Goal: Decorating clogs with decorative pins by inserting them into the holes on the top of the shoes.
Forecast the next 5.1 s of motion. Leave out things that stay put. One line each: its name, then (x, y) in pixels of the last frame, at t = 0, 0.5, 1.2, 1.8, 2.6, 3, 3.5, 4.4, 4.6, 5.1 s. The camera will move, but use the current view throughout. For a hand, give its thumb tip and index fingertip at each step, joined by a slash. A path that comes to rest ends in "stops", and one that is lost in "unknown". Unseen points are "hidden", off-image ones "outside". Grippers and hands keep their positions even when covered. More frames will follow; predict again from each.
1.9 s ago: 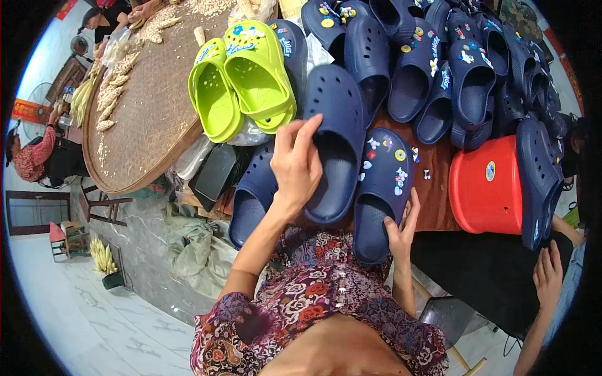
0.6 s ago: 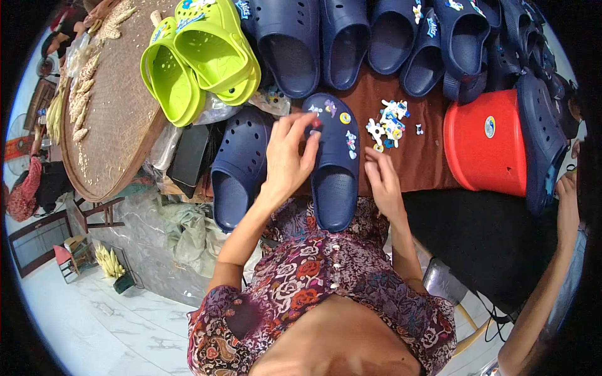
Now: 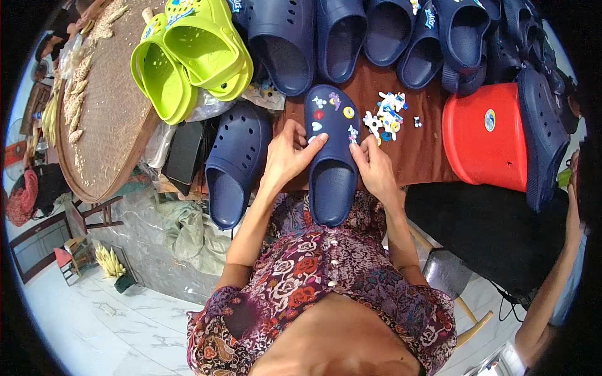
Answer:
small light blue pin: (352, 145) (354, 143) (354, 143) (354, 143) (356, 143) (357, 143) (351, 123) hidden hidden hidden
left hand: (319, 136)/(302, 134) (311, 132)/(304, 137) (327, 124)/(317, 133) (324, 123)/(309, 125) (323, 117)/(312, 121) (312, 118)/(305, 124) (359, 127)/(345, 119) (350, 168)/(340, 148) stops
right hand: (350, 147)/(363, 150) (373, 135)/(375, 138) (341, 142)/(346, 124) (381, 128)/(387, 117) (354, 128)/(369, 134) (364, 129)/(370, 130) (352, 131)/(356, 115) (358, 139)/(367, 132) (370, 134)/(372, 129) (357, 132)/(367, 127)

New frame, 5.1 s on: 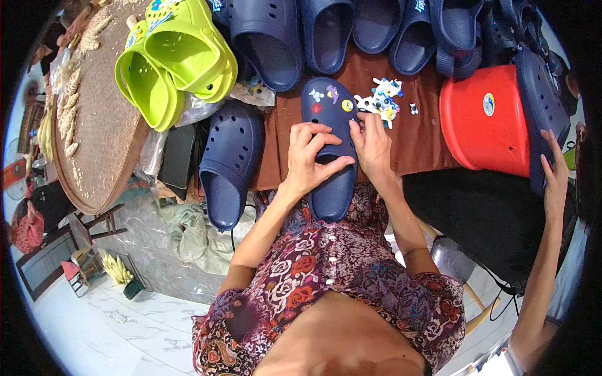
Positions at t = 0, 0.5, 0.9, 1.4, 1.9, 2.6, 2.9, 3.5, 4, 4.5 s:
navy clog with red pin: (331, 147) (330, 148) (331, 146) (332, 146) (331, 147) (330, 148) (333, 148) (330, 149) (329, 146) (343, 104)
round yellow pin: (347, 105) (347, 105) (347, 105) (347, 105) (344, 106) (356, 104) (362, 103) hidden hidden hidden
purple cartoon pin: (332, 93) (332, 93) (330, 92) hidden hidden (363, 90) (357, 85) stops
left hand: (348, 160)/(336, 142) (338, 152)/(328, 138) (322, 106)/(306, 83) (326, 101)/(309, 82) (320, 94)/(307, 84) (308, 90)/(309, 83) (345, 92)/(338, 83) (323, 144)/(316, 121) (311, 164)/(298, 127) (312, 129)/(300, 81)
right hand: (350, 123)/(360, 117) (353, 108)/(361, 98) (329, 97)/(336, 78) (349, 91)/(347, 80) (341, 110)/(353, 91) (357, 102)/(358, 96) (351, 111)/(356, 87) (399, 106)/(400, 95) (398, 110)/(407, 94) (350, 182)/(361, 146)

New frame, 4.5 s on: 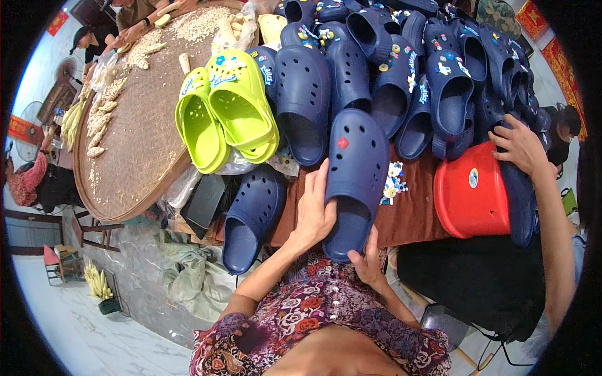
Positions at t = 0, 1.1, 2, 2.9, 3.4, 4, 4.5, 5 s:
navy clog with red pin: (355, 180) (334, 52) (334, 52) (334, 52) hidden hidden hidden hidden
navy clog with square pin: (450, 93) (450, 93) (447, 94) (338, 216) (331, 216) (333, 216) (334, 220) (334, 222)
blue flower pin: (443, 58) (443, 58) (443, 58) (342, 176) (332, 176) (333, 180) stops
white bunny pin: (463, 68) (463, 68) (463, 68) (357, 197) (347, 196) (348, 202) stops
white bunny pin: (443, 69) (443, 69) (443, 69) (329, 206) (319, 204) hidden hidden hidden
left hand: (328, 198)/(325, 158) (338, 209)/(341, 192) (338, 216)/(343, 201) (336, 235)/(315, 195) (322, 214)/(306, 186) (325, 188)/(321, 166) (336, 189)/(329, 168) (337, 188)/(332, 169)
right hand: (353, 245)/(365, 217) (380, 104)/(375, 99) (452, 122)/(445, 128) (342, 267)/(345, 253) (362, 216)/(368, 207) (343, 182)/(359, 173) (341, 185)/(355, 181) (343, 184)/(354, 179)

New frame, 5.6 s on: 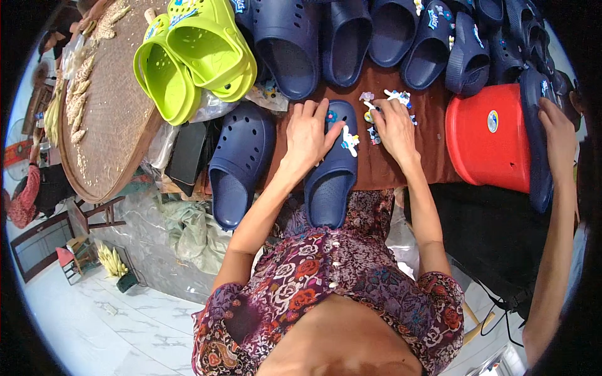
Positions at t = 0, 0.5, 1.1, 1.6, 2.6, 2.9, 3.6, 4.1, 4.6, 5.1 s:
white bunny pin: (350, 141) (350, 141) (350, 141) (350, 141) (361, 131) hidden hidden hidden hidden hidden
left hand: (336, 120)/(325, 101) (331, 114)/(325, 100) (346, 103)/(340, 101) (309, 118)/(307, 110) (335, 157)/(301, 148) (333, 156)/(300, 150) (318, 153)/(308, 149) (318, 180)/(299, 142) (306, 168)/(300, 141) (302, 173)/(299, 143)
right hand: (375, 110)/(379, 105) (352, 119)/(355, 111) (349, 112)/(349, 95) (385, 111)/(388, 102) (362, 137)/(366, 135) (385, 119)/(391, 106) (345, 161)/(343, 147) (319, 160)/(315, 139) (314, 158)/(310, 144) (305, 151)/(315, 142)

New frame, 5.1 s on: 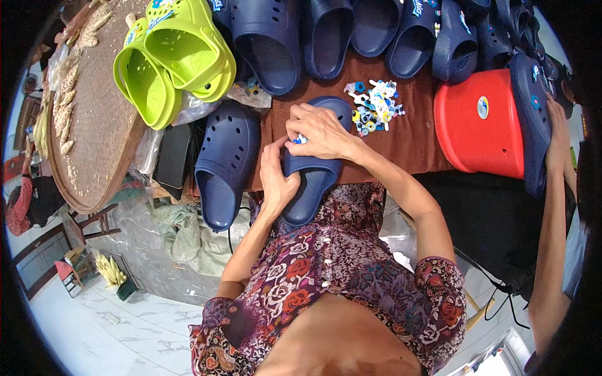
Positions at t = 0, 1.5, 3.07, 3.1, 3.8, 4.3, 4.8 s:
navy clog with square pin: (315, 161) (304, 152) (304, 152) (304, 153) (317, 116) (390, 65) (431, 5)
white bunny pin: (299, 140) (390, 99) hidden hidden hidden hidden hidden
left hand: (290, 169)/(286, 139) (281, 166)/(275, 139) (315, 153)/(317, 133) (315, 154)/(317, 133) (313, 124)/(317, 100) (337, 146)/(345, 127) (220, 176)/(217, 153)
right hand: (292, 146)/(301, 136) (387, 101)/(391, 91) (316, 119)/(323, 95) (314, 119)/(321, 94) (320, 180)/(343, 146) (379, 124)/(391, 105) (445, 31)/(431, 26)

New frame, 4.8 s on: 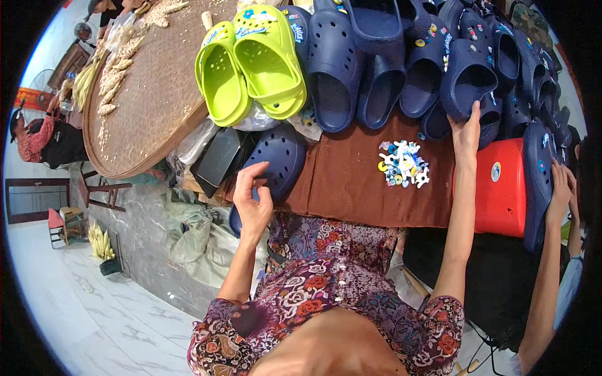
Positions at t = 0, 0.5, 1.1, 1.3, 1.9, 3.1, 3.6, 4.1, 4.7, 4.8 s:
plain navy clog: (271, 174) (271, 176) (287, 195) (308, 200) (345, 192) stops
white long-eared character pin: hidden hidden hidden hidden hidden (402, 148) (380, 151) (359, 153) stops
left hand: (260, 187)/(265, 166) (245, 189)/(255, 160) (256, 198)/(272, 176) (279, 200)/(302, 181) (324, 198)/(344, 180) (352, 188)/(355, 184) (347, 198)/(348, 200) stops
right hand: (476, 102)/(465, 96) (463, 107)/(466, 98) (454, 129)/(461, 123) (425, 148)/(427, 137) (406, 152)/(406, 142) (402, 152)/(404, 147) (392, 149)/(388, 143) (370, 152)/(368, 141) (361, 156)/(365, 148) (360, 155)/(365, 145)

